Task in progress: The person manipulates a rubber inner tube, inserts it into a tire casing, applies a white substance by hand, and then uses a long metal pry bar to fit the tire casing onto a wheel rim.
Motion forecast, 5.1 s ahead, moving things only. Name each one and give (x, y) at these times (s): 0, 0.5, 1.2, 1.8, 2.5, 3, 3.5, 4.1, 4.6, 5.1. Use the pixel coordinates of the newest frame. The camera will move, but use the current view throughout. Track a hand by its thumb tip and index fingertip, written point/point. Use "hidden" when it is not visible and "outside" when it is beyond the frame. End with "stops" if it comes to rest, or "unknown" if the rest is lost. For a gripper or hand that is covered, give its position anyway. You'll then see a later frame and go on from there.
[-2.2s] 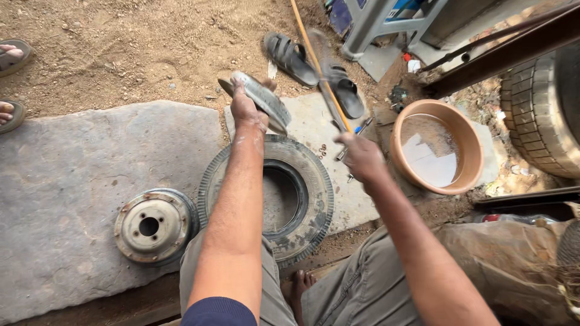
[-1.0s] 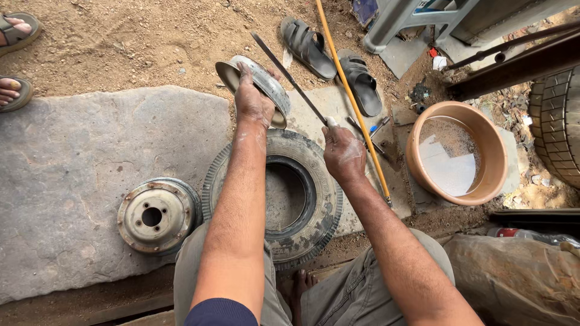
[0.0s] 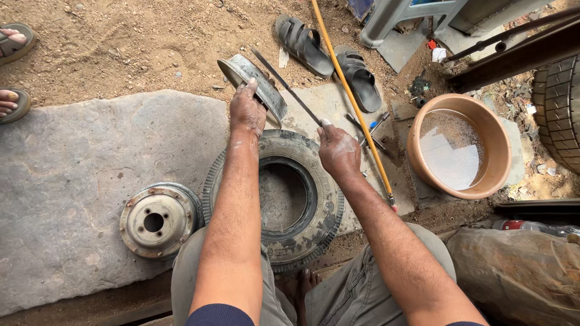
ring-shaped metal wheel rim half: (256, 87) (255, 89) (258, 89) (259, 88) (258, 89) (258, 89) (256, 91) (256, 84) (240, 86) (233, 88)
metal pry bar with loop end: (292, 91) (278, 80) (285, 89) (287, 86) (290, 95) (289, 87) (294, 103) (282, 95) (284, 107) (278, 119)
left hand: (256, 80)/(258, 74) (256, 81)/(259, 77) (264, 92)/(267, 90) (267, 92)/(271, 87) (268, 98)/(258, 84) (270, 92)/(265, 79) (266, 99)/(259, 87) (264, 103)/(261, 86) (258, 107)/(237, 88) (249, 104)/(223, 87)
right hand: (317, 128)/(321, 121) (310, 122)/(315, 114) (317, 132)/(321, 133) (316, 125)/(321, 116) (318, 133)/(321, 127) (320, 131)/(324, 123) (318, 136)/(322, 130) (309, 132)/(313, 126) (299, 151)/(305, 144) (296, 160)/(300, 152)

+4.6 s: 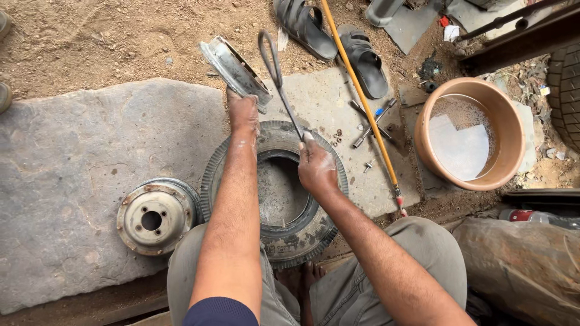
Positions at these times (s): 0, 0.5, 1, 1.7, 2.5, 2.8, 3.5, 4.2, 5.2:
ring-shaped metal wheel rim half: (236, 72) (228, 75) (223, 76) (226, 75) (248, 85) (254, 86) (252, 77) (297, 70) (240, 66)
metal pry bar with loop end: (284, 96) (277, 108) (282, 102) (283, 108) (290, 107) (292, 99) (299, 92) (351, 119) (348, 85)
left hand: (255, 95)/(233, 74) (245, 93)/(217, 74) (242, 88)/(213, 78) (247, 89)/(221, 78) (237, 73)/(238, 75) (244, 77)/(244, 69) (254, 82)/(250, 71) (302, 95)/(295, 81) (229, 55)/(235, 53)
right hand: (301, 143)/(307, 136) (297, 153)/(301, 144) (294, 146)/(302, 137) (295, 156)/(301, 159) (300, 153)/(306, 148) (304, 160)/(305, 159) (309, 155)/(313, 148) (349, 159)/(356, 158) (343, 135)/(347, 134)

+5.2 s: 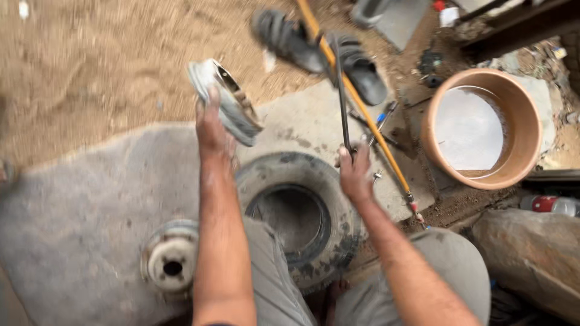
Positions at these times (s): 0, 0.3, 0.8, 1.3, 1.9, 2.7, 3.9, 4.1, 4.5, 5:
ring-shaped metal wheel rim half: (227, 101) (213, 102) (236, 105) (237, 103) (236, 103) (232, 104) (226, 108) (224, 108) (235, 104) (235, 105)
metal pry bar with loop end: (342, 98) (296, 106) (274, 117) (286, 102) (280, 108) (275, 112) (312, 112) (309, 113) (282, 112) (276, 126)
left hand: (213, 94)/(220, 88) (198, 96)/(216, 87) (218, 87)/(245, 83) (218, 84)/(246, 80) (214, 86)/(243, 81) (210, 87)/(239, 83) (216, 92)/(226, 81) (221, 89)/(233, 82) (209, 93)/(251, 87) (209, 95)/(248, 86)
right hand: (344, 151)/(348, 148) (320, 157)/(314, 160) (302, 162)/(306, 173) (306, 154)/(306, 164) (301, 156)/(303, 165) (298, 159)/(298, 168) (330, 163)/(323, 172) (327, 165)/(323, 174) (308, 165)/(305, 172) (303, 171)/(305, 182)

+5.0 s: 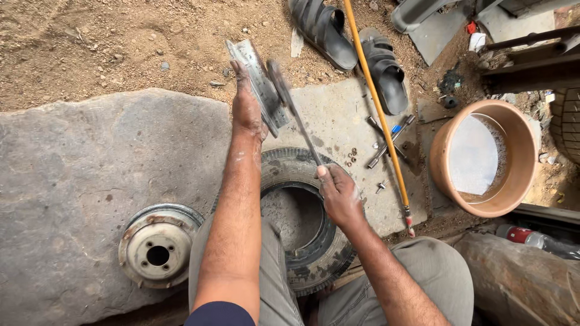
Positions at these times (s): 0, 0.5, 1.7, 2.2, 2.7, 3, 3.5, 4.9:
ring-shaped metal wheel rim half: (258, 87) (259, 92) (243, 89) (252, 102) (255, 102) (254, 100) (251, 99) (250, 95)
metal pry bar with loop end: (298, 119) (312, 113) (313, 118) (297, 120) (301, 117) (296, 120) stops
left hand: (235, 70)/(274, 69) (234, 60)/(261, 58) (243, 71)/(251, 62) (237, 65)/(238, 64) (237, 64)/(242, 60) (231, 63)/(244, 60) (227, 62)/(240, 60) (221, 65)/(235, 58)

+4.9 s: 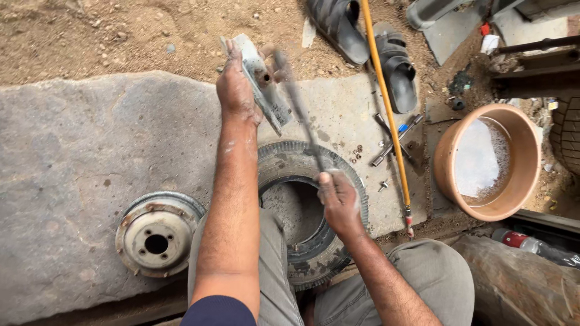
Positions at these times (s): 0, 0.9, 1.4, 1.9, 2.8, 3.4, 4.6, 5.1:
ring-shaped metal wheel rim half: (259, 83) (252, 84) (255, 95) (252, 98) (251, 108) (239, 180) (405, 217) (404, 200)
metal pry bar with loop end: (302, 116) (325, 138) (315, 131) (316, 137) (561, 261) hidden hidden hidden
left hand: (232, 50)/(246, 44) (204, 54)/(234, 53) (202, 78)/(233, 70) (202, 76)/(231, 69) (215, 82)/(240, 82) (178, 189)/(210, 180) (420, 187)/(410, 178) (444, 212)/(430, 187)
right hand: (324, 176)/(318, 183) (334, 199)/(326, 200) (321, 190)/(312, 195) (323, 192)/(314, 198) (534, 256)/(527, 258) (451, 272)/(457, 272) (407, 214)/(402, 205) (454, 162)/(447, 160)

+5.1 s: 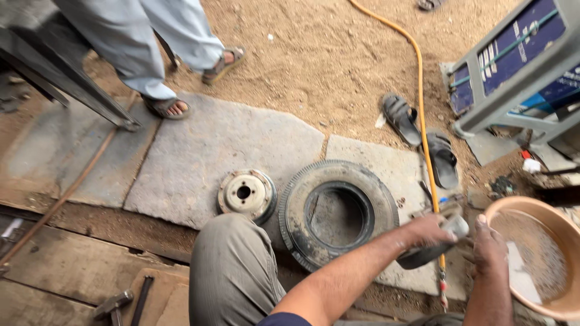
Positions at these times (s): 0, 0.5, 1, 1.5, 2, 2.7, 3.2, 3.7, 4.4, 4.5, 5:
ring-shaped metal wheel rim half: (433, 243) (444, 243) (476, 179) (404, 165) (373, 180) (348, 200) (344, 207) (343, 219) (337, 220) stops
left hand: (464, 242)/(455, 227) (448, 258)/(439, 244) (321, 184)/(312, 177) (301, 201)/(274, 189) (304, 192)/(281, 183) (321, 196)/(316, 200) (317, 198)/(305, 189) (315, 218)/(306, 216) (305, 227)/(297, 226) (315, 235)/(303, 226) (302, 287)/(327, 239)
right hand: (481, 219)/(480, 227) (448, 239)/(445, 246) (517, 204)/(506, 196) (434, 175)/(428, 168) (363, 198)/(356, 197) (382, 200)/(402, 195) (372, 195)/(373, 200) (364, 194)/(367, 198) (355, 200)/(360, 191) (358, 202)/(362, 194) (363, 211)/(371, 208)

